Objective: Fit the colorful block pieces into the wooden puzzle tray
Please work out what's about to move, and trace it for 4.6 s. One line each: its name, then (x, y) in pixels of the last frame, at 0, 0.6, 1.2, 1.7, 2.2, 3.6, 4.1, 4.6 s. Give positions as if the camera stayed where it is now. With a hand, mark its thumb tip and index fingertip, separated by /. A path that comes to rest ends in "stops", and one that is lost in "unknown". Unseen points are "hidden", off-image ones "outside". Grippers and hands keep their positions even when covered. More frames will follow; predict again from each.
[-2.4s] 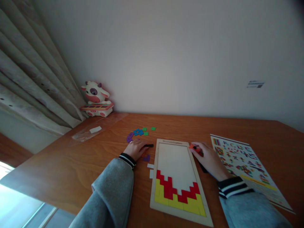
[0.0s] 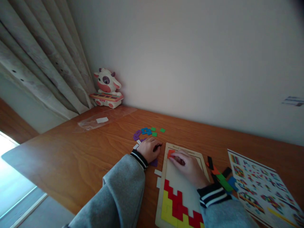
long black bar piece: (159, 146) (160, 146) (149, 135) (147, 138) (145, 141) stops
orange U-shaped piece: hidden hidden (152, 147) (153, 147) (176, 156) (181, 155) (181, 155) (193, 159)
left hand: (158, 147)/(162, 145) (159, 148)/(162, 145) (149, 136)/(151, 134) (156, 149)/(157, 145) (172, 161)/(176, 155) (168, 161)/(170, 158) stops
right hand: (172, 158)/(170, 156) (173, 158)/(168, 155) (173, 157)/(171, 148) (175, 156)/(174, 147) (170, 158)/(169, 155) (186, 158)/(179, 153) (187, 159)/(182, 157) (195, 164)/(191, 164)

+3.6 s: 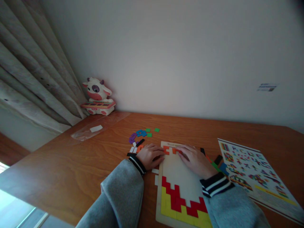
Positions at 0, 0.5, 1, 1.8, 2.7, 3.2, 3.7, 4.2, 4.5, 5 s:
orange U-shaped piece: (176, 151) (176, 151) (186, 153) (184, 154) (178, 152) (177, 155) (175, 153) stops
left hand: (164, 159)/(166, 155) (164, 159)/(166, 156) (163, 159)/(166, 155) (164, 159)/(166, 156) (165, 162)/(168, 156) (165, 162)/(168, 155) (165, 162)/(167, 155) (165, 161)/(168, 154) (165, 161)/(167, 153) (163, 156)/(163, 149)
right hand: (180, 153)/(174, 150) (181, 154)/(177, 153) (189, 157)/(186, 158) (187, 156)/(185, 153) (180, 155)/(177, 151) (182, 160)/(174, 153) (177, 157)/(174, 156) (176, 158)/(172, 153) (176, 159)/(171, 153) (176, 159)/(171, 150)

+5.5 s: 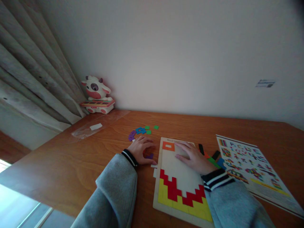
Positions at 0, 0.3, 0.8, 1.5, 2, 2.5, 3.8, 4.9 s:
orange U-shaped piece: (207, 155) (207, 155) (207, 155) (207, 155) (207, 155) (207, 155) (207, 155) (208, 144)
small white rectangular piece: (155, 173) (155, 174) (154, 152) (155, 149) hidden hidden (168, 146) (168, 146)
left hand: (156, 166)/(156, 146) (154, 172)/(157, 147) (154, 154)/(157, 149) (157, 150)/(159, 144) (173, 149)/(173, 148) (169, 152)/(172, 150) (151, 140)/(150, 138) (154, 143)/(154, 139)
right hand: (177, 155)/(174, 144) (178, 154)/(175, 144) (178, 154)/(175, 144) (177, 157)/(174, 147) (176, 157)/(173, 146) (176, 157)/(173, 147) (176, 157)/(172, 145) (205, 144)/(206, 145)

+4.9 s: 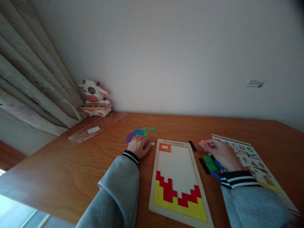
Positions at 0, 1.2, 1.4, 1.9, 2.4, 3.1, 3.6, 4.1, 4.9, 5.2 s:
orange U-shaped piece: (203, 144) (181, 148) (178, 148) stops
orange U-shaped piece: hidden (140, 150) (140, 150) (139, 149) (139, 147) (164, 161) (189, 148) (185, 151) stops
left hand: (151, 144)/(151, 140) (144, 152)/(148, 145) (144, 150)/(147, 144) (144, 149)/(146, 144) (142, 145)/(145, 143) (163, 156)/(166, 154) (166, 163)/(170, 163) (166, 165)/(170, 164) (150, 147)/(152, 142) (148, 147)/(151, 143)
right hand: (201, 144)/(202, 145) (184, 147)/(182, 143) (181, 150)/(178, 144) (179, 150)/(175, 149) (180, 150)/(176, 142) (165, 161)/(163, 157) (189, 147)/(188, 144) (187, 152)/(183, 151) (186, 149)/(184, 149) (188, 147)/(186, 146)

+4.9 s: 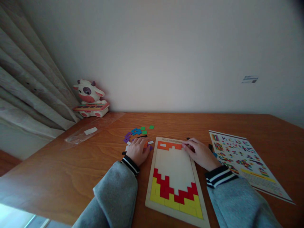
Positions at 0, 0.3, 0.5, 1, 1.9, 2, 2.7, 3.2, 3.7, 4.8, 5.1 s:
orange U-shaped piece: (146, 145) (146, 145) (145, 144) (152, 143) (184, 137) (185, 137) (174, 150) (177, 148) (181, 138) (174, 150) (173, 150)
left hand: (149, 146)/(151, 140) (146, 146)/(149, 141) (147, 146)/(146, 139) (154, 143)/(155, 141) (168, 150)/(168, 148) (168, 151)/(169, 150) (168, 154)/(171, 149) (168, 155)/(171, 150) (163, 149)/(166, 143) (166, 153)/(169, 150) (166, 153)/(169, 151)
right hand: (184, 146)/(182, 146) (186, 144)/(184, 143) (190, 140)/(188, 138) (189, 138)/(188, 137) (189, 137)/(184, 133) (189, 137)/(185, 135) (179, 152)/(176, 150) (183, 150)/(180, 149) (185, 140)/(184, 139) (178, 153)/(176, 152) (178, 152)/(176, 154)

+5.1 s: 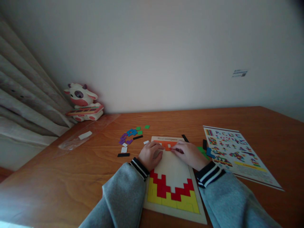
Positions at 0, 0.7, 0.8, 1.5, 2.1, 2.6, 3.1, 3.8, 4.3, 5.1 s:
small white rectangular piece: (125, 145) (125, 145) (125, 145) hidden hidden (142, 141) (143, 142) hidden hidden (152, 143)
left hand: (161, 152)/(165, 150) (161, 152)/(164, 150) (158, 150)/(161, 147) (133, 143)/(136, 140) (138, 142)/(140, 142) (141, 142)/(142, 141) (143, 143)/(146, 143) (143, 143)/(146, 142) (144, 142)/(137, 145) (152, 144)/(152, 149)
right hand: (173, 150)/(171, 152) (171, 150)/(170, 150) (172, 149)/(170, 149) (179, 141)/(177, 140) (179, 141)/(177, 140) (179, 141)/(176, 140) (179, 141)/(176, 140) (185, 137)/(183, 135) (187, 135)/(186, 133) (174, 143)/(172, 141)

